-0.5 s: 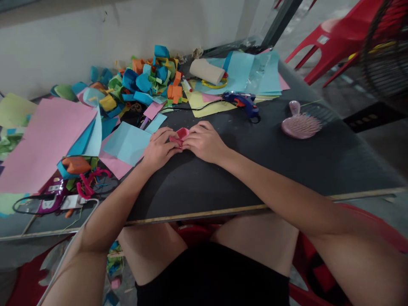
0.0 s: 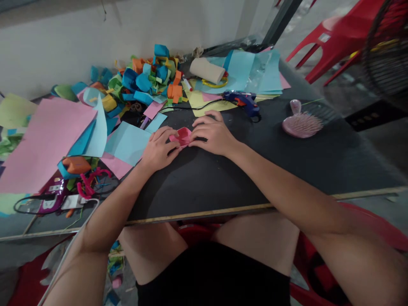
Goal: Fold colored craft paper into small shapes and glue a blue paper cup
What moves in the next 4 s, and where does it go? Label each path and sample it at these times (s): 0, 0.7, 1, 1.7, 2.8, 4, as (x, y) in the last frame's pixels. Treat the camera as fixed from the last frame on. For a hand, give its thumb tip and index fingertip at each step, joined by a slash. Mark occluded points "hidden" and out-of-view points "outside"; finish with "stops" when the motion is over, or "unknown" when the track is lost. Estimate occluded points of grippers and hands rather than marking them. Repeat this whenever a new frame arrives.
right hand: (187, 141)/(187, 143) (184, 149)/(183, 149) (184, 146)/(186, 149) (184, 147)/(187, 149) (183, 150)/(185, 148) (182, 151)/(181, 154)

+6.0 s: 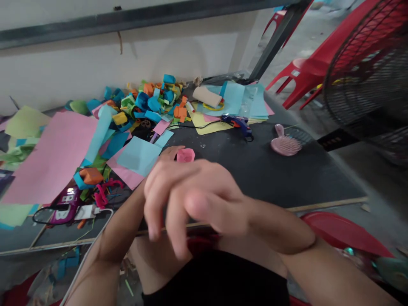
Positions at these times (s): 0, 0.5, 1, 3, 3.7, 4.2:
small folded pink paper cup: hidden (175, 149) (186, 145) (181, 151) (172, 150) (184, 114)
right hand: (155, 185)/(153, 212) (167, 147)/(160, 131) (146, 149)/(140, 144) unknown

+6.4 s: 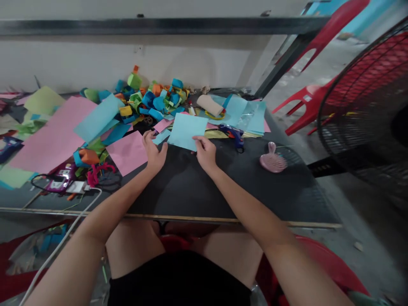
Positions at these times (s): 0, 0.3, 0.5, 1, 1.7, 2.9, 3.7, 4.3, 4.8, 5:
light blue paper square: (187, 132) (183, 138) (175, 141) (178, 138) (189, 136) (178, 140) stops
left hand: (165, 144)/(158, 135) (166, 136)/(154, 127) (164, 133)/(154, 125) (172, 140)/(170, 133) (159, 132)/(164, 126) (182, 144)/(174, 139) stops
right hand: (195, 140)/(190, 138) (195, 147)/(185, 143) (186, 153)/(180, 147) (186, 152)/(182, 152) (195, 137)/(195, 140) (186, 143)/(186, 147) (186, 143)/(186, 148) (186, 143)/(186, 148) (190, 140)/(188, 142) (190, 139)/(188, 142)

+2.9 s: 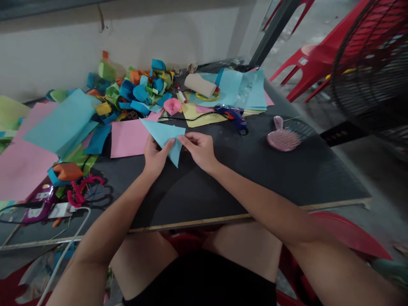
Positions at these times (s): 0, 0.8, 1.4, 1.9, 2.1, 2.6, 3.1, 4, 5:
light blue paper square: (167, 137) (167, 137) (168, 137) (168, 137) (168, 138) (173, 136) (175, 141) (197, 141) (184, 159)
left hand: (174, 140)/(163, 135) (175, 140)/(163, 134) (174, 140)/(162, 133) (175, 141)/(162, 132) (175, 141)/(163, 133) (167, 134)/(164, 139) (173, 138)/(167, 143) (177, 151)/(175, 154) (176, 155)/(174, 160)
right hand: (178, 138)/(179, 142) (178, 139)/(179, 144) (178, 138)/(179, 143) (182, 134)/(180, 136) (182, 133)/(180, 136) (187, 129)/(184, 132) (187, 130)/(187, 136) (193, 126)/(198, 127) (186, 132)/(189, 137)

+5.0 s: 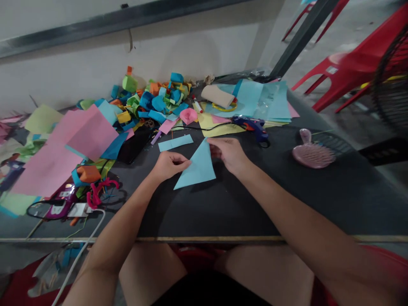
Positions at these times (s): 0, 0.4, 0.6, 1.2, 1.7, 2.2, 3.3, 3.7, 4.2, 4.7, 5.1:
light blue paper square: (199, 167) (198, 162) (199, 164) (197, 178) (200, 181) (199, 183) (198, 183) (198, 172) (187, 142) (185, 138) (193, 134)
left hand: (192, 162)/(188, 167) (192, 159)/(187, 163) (194, 159)/(188, 160) (193, 154)/(189, 156) (180, 143)/(176, 147) (195, 152)/(191, 152) (172, 132)/(169, 134) (187, 162)/(183, 165) (182, 148)/(177, 156) (180, 146)/(177, 155) (195, 159)/(185, 171)
right hand: (203, 140)/(206, 146) (196, 147)/(197, 143) (192, 154)/(193, 152) (188, 167)/(191, 165) (190, 175)/(193, 172) (189, 172)/(200, 170) (186, 168)/(195, 174) (191, 154)/(190, 161) (209, 135)/(200, 137) (202, 139)/(200, 142) (207, 133)/(204, 137)

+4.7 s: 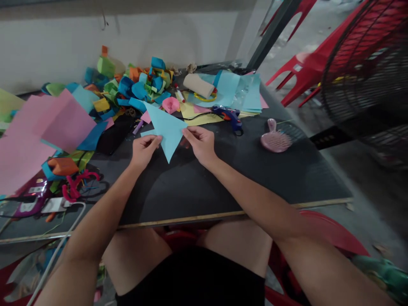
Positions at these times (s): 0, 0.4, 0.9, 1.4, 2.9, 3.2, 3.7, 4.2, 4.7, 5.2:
light blue paper square: (167, 129) (174, 125) (176, 123) (178, 120) (170, 138) (175, 130) (183, 154) (194, 149) (192, 149) (174, 146)
left hand: (163, 138)/(160, 147) (177, 149)/(168, 162) (178, 151)/(170, 162) (177, 154)/(169, 165) (156, 132)/(154, 142) (90, 120)/(105, 114) (172, 141)/(171, 156) (179, 164)/(178, 161) (170, 168)/(174, 163) (176, 143)/(175, 145)
right hand: (182, 130)/(182, 133) (188, 124)/(186, 129) (191, 124)/(189, 128) (194, 122)/(192, 126) (167, 160)/(173, 166) (168, 151)/(173, 160) (182, 132)/(178, 131) (197, 122)/(190, 122) (202, 121)/(193, 125) (184, 131)/(177, 125)

